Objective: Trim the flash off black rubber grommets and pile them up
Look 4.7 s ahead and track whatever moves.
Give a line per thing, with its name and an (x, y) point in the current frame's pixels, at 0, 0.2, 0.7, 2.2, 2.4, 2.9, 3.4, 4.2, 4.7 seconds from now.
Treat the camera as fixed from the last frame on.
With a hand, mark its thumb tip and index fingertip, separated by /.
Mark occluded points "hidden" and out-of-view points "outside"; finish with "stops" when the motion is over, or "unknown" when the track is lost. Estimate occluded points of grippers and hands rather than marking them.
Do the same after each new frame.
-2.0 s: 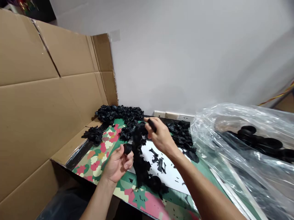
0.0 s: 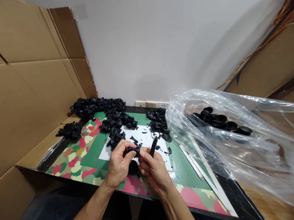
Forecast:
black ribbed rubber grommet: (134, 151) (135, 152) (134, 154) (135, 158) (136, 159) (134, 158) (136, 159) stops
black-handled trimming tool: (153, 147) (154, 148) (187, 155) (170, 161) (181, 161) (175, 154) (171, 157) (182, 167) (173, 158)
left hand: (135, 151)/(136, 148) (136, 151)/(138, 150) (135, 153)/(138, 154) (136, 156)/(139, 159) (136, 157)/(139, 159) (134, 156)/(138, 158) (135, 157)/(138, 159) stops
right hand: (140, 150)/(142, 156) (140, 149)/(143, 157) (176, 149)/(162, 156) (146, 155)/(145, 157) (156, 149)/(155, 149) (162, 152)/(153, 152) (153, 156)/(148, 156) (158, 152)/(155, 153) (153, 157)/(150, 156)

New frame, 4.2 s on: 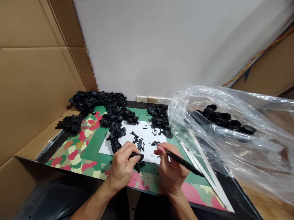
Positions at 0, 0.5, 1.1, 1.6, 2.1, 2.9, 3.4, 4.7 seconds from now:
black-handled trimming tool: (183, 163) (175, 154) (176, 167) (169, 142) (172, 148) (169, 152) (186, 151) (160, 177)
right hand: (159, 148)/(156, 148) (155, 152)/(151, 151) (152, 152)/(149, 153) (156, 144)/(151, 150) (154, 147)/(150, 147) (147, 150)/(146, 150) (160, 143)/(159, 143) (146, 154)/(141, 154)

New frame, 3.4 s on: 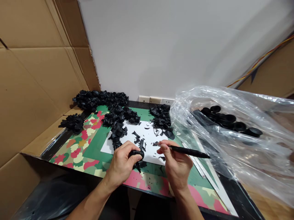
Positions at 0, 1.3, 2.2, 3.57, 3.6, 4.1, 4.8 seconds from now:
black ribbed rubber grommet: (137, 154) (137, 155) (136, 153) (136, 142) (136, 142) (135, 144) (133, 146)
black-handled trimming tool: (188, 152) (161, 177) (167, 144) (150, 142) stops
left hand: (139, 153)/(141, 153) (141, 155)/(143, 157) (138, 154)/(139, 151) (138, 145)/(137, 143) (138, 145)/(137, 144) (138, 149)/(137, 138) (136, 146)/(136, 140)
right hand: (162, 143)/(160, 143) (148, 154)/(143, 154) (155, 147)/(152, 148) (140, 145)/(139, 144) (140, 145)/(139, 146) (141, 144)/(140, 149) (141, 144)/(141, 149)

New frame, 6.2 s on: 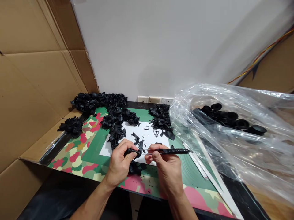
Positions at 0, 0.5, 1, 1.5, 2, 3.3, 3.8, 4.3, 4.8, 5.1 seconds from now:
black-handled trimming tool: (173, 151) (168, 149) (198, 157) (179, 155) (173, 155) (168, 154) (168, 154) (183, 157) (173, 155) (171, 157)
right hand: (153, 150)/(151, 148) (151, 148)/(149, 149) (165, 143)/(166, 144) (155, 152)/(155, 151) (150, 152)/(150, 151) (147, 152)/(147, 151) (147, 151)/(146, 152) (156, 146)/(156, 146) (150, 152)/(149, 151) (146, 154)/(146, 153)

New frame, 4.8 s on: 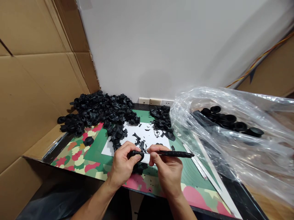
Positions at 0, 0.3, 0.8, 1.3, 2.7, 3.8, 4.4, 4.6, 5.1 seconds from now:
black-handled trimming tool: (175, 153) (172, 155) (172, 156) (189, 150) (154, 145) (153, 145) (172, 144) (176, 147) (174, 156)
left hand: (139, 154)/(141, 153) (140, 153)/(141, 153) (141, 154)/(143, 154) (140, 155)/(142, 153) (141, 154)/(141, 145) (141, 153)/(142, 146) (138, 152)/(140, 146) (138, 153)/(140, 147) (141, 154)/(142, 148)
right hand: (152, 151)/(151, 150) (148, 153)/(148, 152) (147, 154)/(146, 155) (165, 143)/(164, 143) (144, 149)/(145, 154) (144, 148)/(147, 154) (161, 143)/(155, 148) (163, 147)/(155, 154) (150, 155)/(151, 151)

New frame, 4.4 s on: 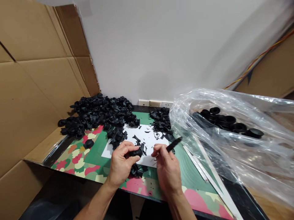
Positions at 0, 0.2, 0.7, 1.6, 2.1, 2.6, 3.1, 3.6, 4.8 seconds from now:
black ribbed rubber grommet: (136, 153) (135, 154) (137, 156) (140, 157) (138, 157) (135, 155) (138, 156) (139, 155) (131, 148)
black-handled trimming tool: (172, 146) (175, 150) (173, 159) (172, 177) (179, 156) (159, 150) (151, 149) (155, 143) (136, 156)
left hand: (138, 155)/(140, 148) (138, 155)/(140, 149) (140, 156)/(142, 150) (141, 159)/(145, 154) (139, 158)/(142, 153) (138, 157)/(139, 150) (140, 160)/(141, 151) (143, 157)/(143, 149) (132, 145)/(127, 139)
right hand: (161, 146)/(154, 150) (162, 150)/(155, 156) (150, 157)/(151, 154) (149, 156)/(148, 157) (158, 153)/(156, 154) (149, 152)/(146, 152) (141, 150)/(143, 158) (144, 147)/(148, 154) (141, 159)/(138, 162)

